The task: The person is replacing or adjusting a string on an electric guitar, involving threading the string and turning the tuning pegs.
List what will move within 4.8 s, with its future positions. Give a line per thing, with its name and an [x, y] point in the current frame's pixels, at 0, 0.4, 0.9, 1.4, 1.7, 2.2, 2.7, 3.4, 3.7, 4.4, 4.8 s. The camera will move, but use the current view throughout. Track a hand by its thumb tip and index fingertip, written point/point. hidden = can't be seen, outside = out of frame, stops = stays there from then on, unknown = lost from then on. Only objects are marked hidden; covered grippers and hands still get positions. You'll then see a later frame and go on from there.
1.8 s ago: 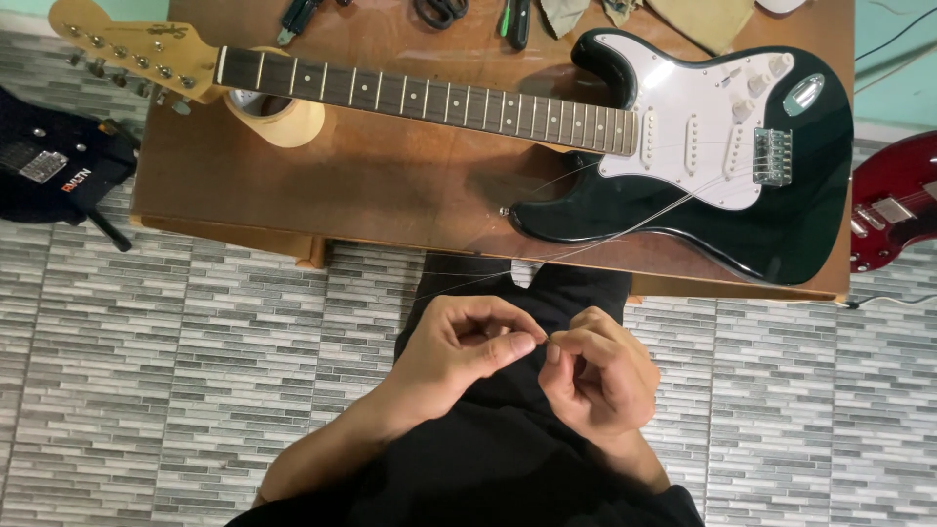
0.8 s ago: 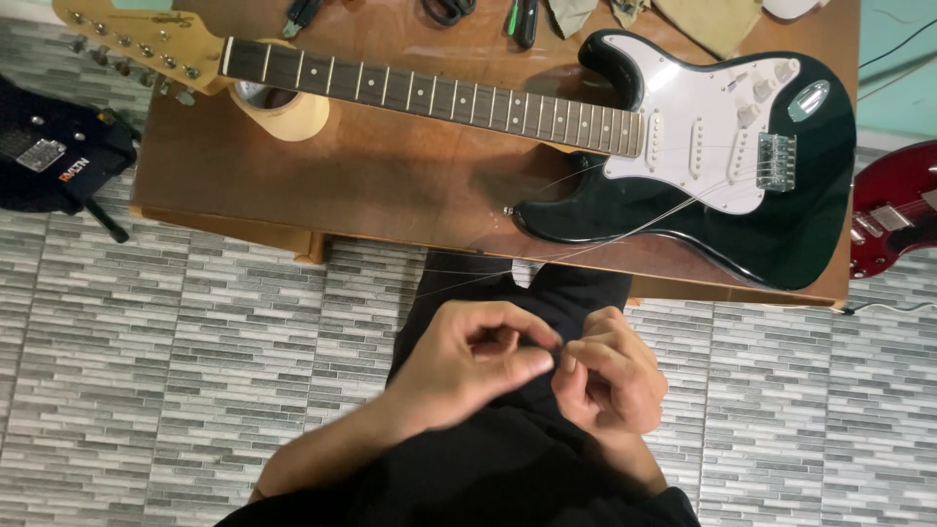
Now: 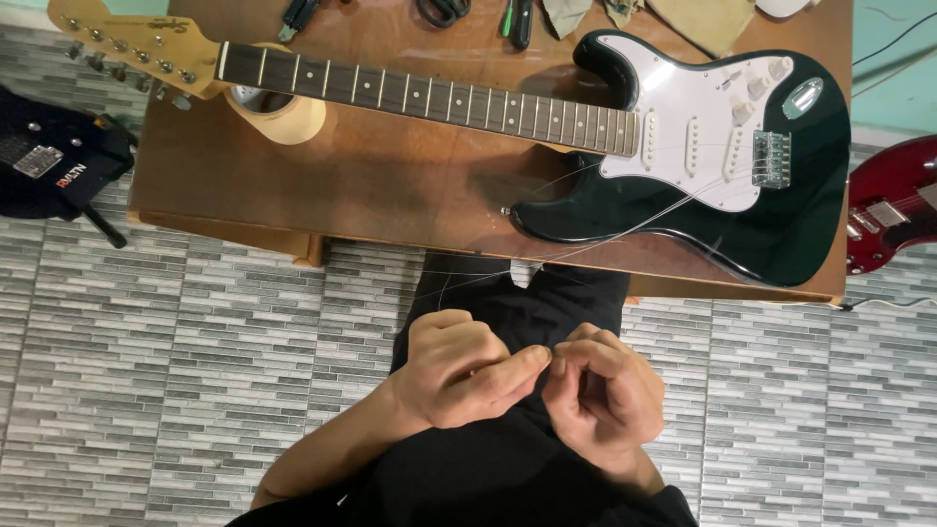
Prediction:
thin metal guitar string: [552, 353] [549, 365] [553, 361] [552, 358] [547, 347] [546, 329] [535, 346] [552, 342] [547, 340] [544, 336] [554, 360]
left hand: [539, 351]/[541, 350] [544, 371]/[538, 353] [547, 370]/[549, 359] [541, 364]/[544, 360] [540, 349]/[538, 347] [534, 334]/[540, 330] [521, 343]/[526, 351] [543, 338]/[544, 335] [544, 341]/[534, 345] [532, 344]/[508, 355] [549, 365]/[544, 346]
right hand: [558, 349]/[564, 356] [559, 358]/[566, 362] [557, 352]/[570, 355] [559, 354]/[569, 357] [546, 357]/[560, 349] [553, 328]/[557, 338] [547, 343]/[549, 348] [555, 344]/[562, 349] [553, 338]/[555, 346] [540, 342]/[552, 349] [579, 353]/[569, 362]

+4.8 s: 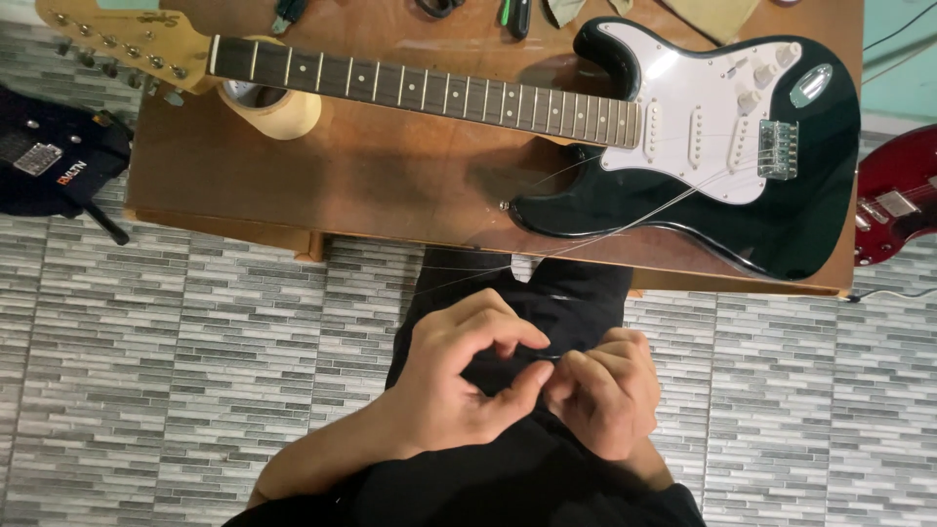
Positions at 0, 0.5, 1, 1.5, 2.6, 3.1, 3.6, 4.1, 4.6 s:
thin metal guitar string: [553, 357] [551, 341] [538, 339] [538, 320] [530, 316] [530, 315] [527, 327] [524, 318] [524, 329]
left hand: [547, 364]/[542, 344] [542, 346]/[531, 343] [533, 339]/[513, 353] [514, 315]/[505, 328] [503, 306]/[503, 320] stops
right hand: [579, 349]/[569, 358] [555, 350]/[581, 340] [559, 348]/[553, 347] [553, 328]/[556, 326] [515, 351]/[545, 315] [548, 324]/[542, 323] [530, 346]/[549, 314] [535, 334]/[538, 337] [540, 345]/[531, 342]

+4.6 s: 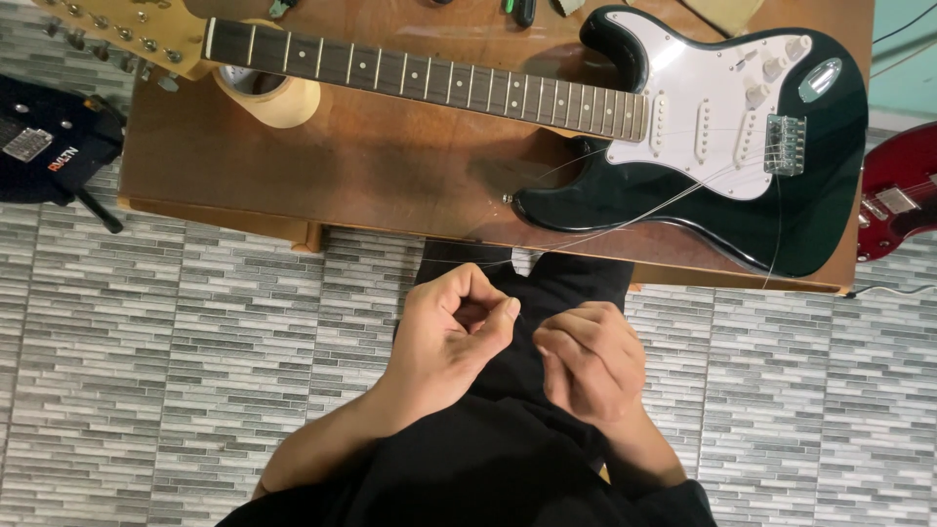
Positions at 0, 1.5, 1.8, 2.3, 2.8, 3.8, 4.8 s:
thin metal guitar string: [529, 326] [531, 333] [537, 348] [538, 349] [534, 343] [534, 357] [528, 351]
left hand: [511, 309]/[507, 322] [517, 317]/[487, 335] [521, 331]/[499, 347] [514, 334]/[492, 347] [515, 331]/[487, 346] [528, 335]/[503, 346] [502, 347]/[489, 352]
right hand: [545, 343]/[536, 339] [549, 346]/[553, 345] [568, 364]/[564, 360] [523, 370]/[564, 352] [550, 364]/[561, 363] [552, 378]/[551, 378] [532, 371]/[559, 366]

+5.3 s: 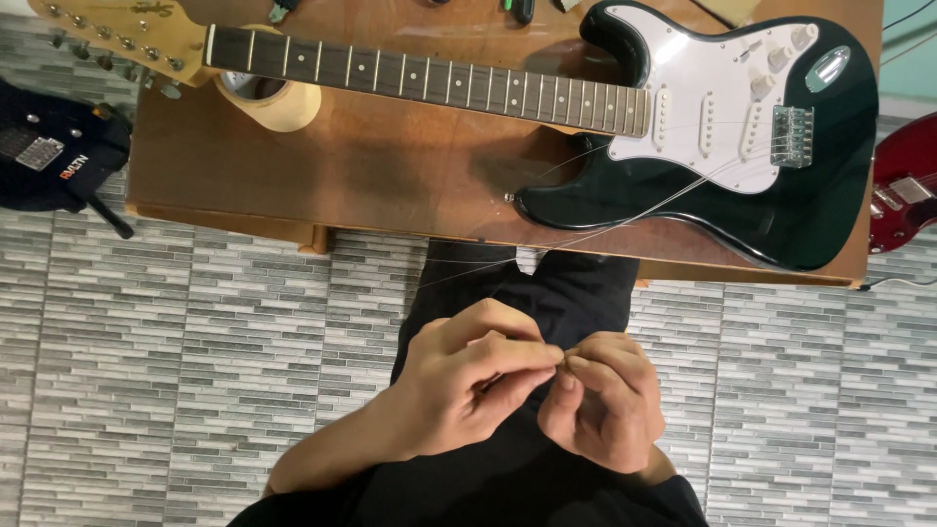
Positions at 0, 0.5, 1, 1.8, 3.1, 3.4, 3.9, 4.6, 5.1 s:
thin metal guitar string: [565, 359] [551, 360] [552, 351] [567, 394] [560, 383] [567, 376] [569, 375] [569, 374] [576, 371]
left hand: [546, 361]/[552, 354] [528, 356]/[532, 351] [530, 351]/[537, 347] [541, 377]/[549, 380] [539, 376]/[547, 375] [541, 365]/[549, 371] [540, 367]/[544, 359] [551, 365]/[555, 361] [554, 374]/[556, 370]
right hand: [571, 366]/[575, 366] [557, 364]/[563, 362] [569, 366]/[558, 358] [572, 394]/[584, 380] [557, 384]/[571, 378] [559, 371]/[581, 383] [558, 381]/[595, 364] [572, 377]/[582, 375] [573, 378]/[586, 380]

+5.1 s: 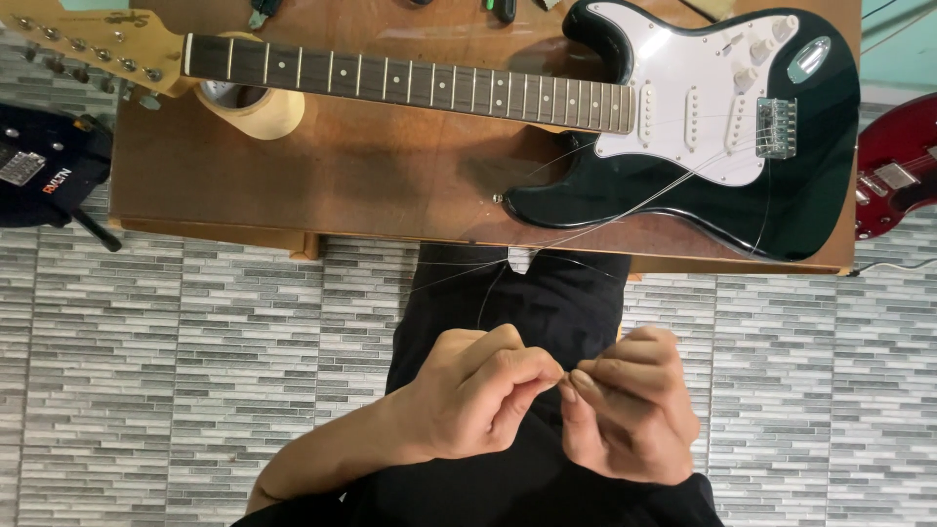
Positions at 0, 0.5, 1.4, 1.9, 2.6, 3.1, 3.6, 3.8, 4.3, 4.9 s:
thin metal guitar string: [568, 373] [567, 375] [572, 380] [560, 348] [556, 350] [572, 354] [566, 353] [565, 357] [568, 356] [535, 292]
left hand: [546, 377]/[548, 373] [545, 376]/[546, 373] [549, 386]/[552, 379] [532, 342]/[535, 338] [538, 348]/[541, 345] [545, 363]/[554, 360] [531, 356]/[540, 347] [532, 356]/[540, 349] [551, 359]/[553, 354] [518, 293]/[531, 294]
right hand: [565, 381]/[579, 382] [563, 385]/[576, 384] [572, 381]/[581, 387] [561, 359]/[581, 362] [557, 356]/[569, 351] [579, 359]/[585, 363] [564, 368]/[594, 354] [569, 363]/[586, 351] [569, 356]/[583, 370] [542, 312]/[543, 296]

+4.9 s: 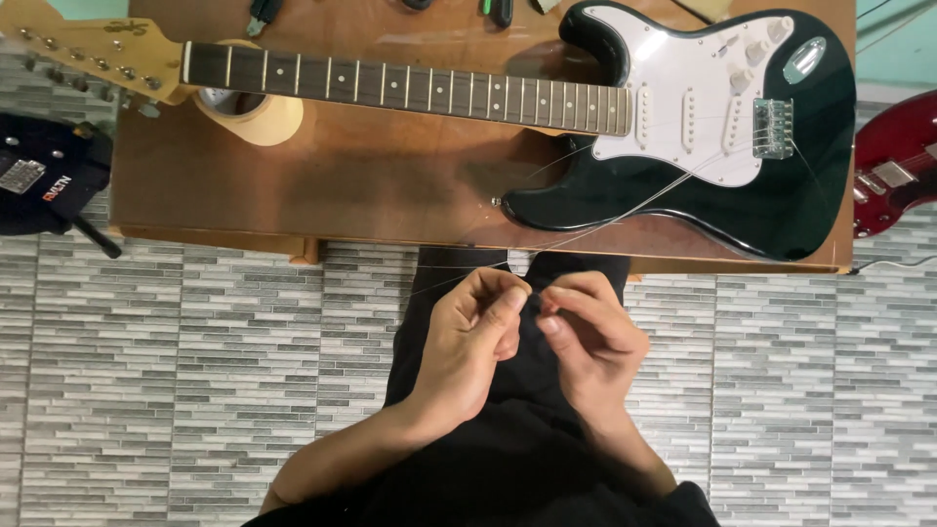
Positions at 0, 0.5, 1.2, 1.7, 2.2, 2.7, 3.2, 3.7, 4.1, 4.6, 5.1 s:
thin metal guitar string: [536, 293] [536, 293] [531, 322] [531, 318] [538, 350] [548, 361] [545, 372] [547, 370] [543, 380] [542, 371] [537, 369]
left hand: [519, 294]/[532, 295] [447, 390]/[470, 424] [527, 355]/[525, 323] [533, 343]/[525, 321] [525, 358]/[524, 354] [525, 367]/[538, 363] [533, 385]/[539, 363] [535, 374]/[539, 366] [525, 376]/[530, 379] [531, 384]/[535, 365] [529, 401]/[538, 358]
right hand: [543, 313]/[544, 297] [550, 296]/[552, 299] [532, 336]/[537, 324] [537, 325]/[534, 316] [545, 356]/[546, 350] [554, 364]/[558, 361] [554, 374]/[560, 376] [559, 369]/[562, 369] [556, 376]/[557, 376] [562, 367]/[562, 373] [555, 372]/[558, 368]

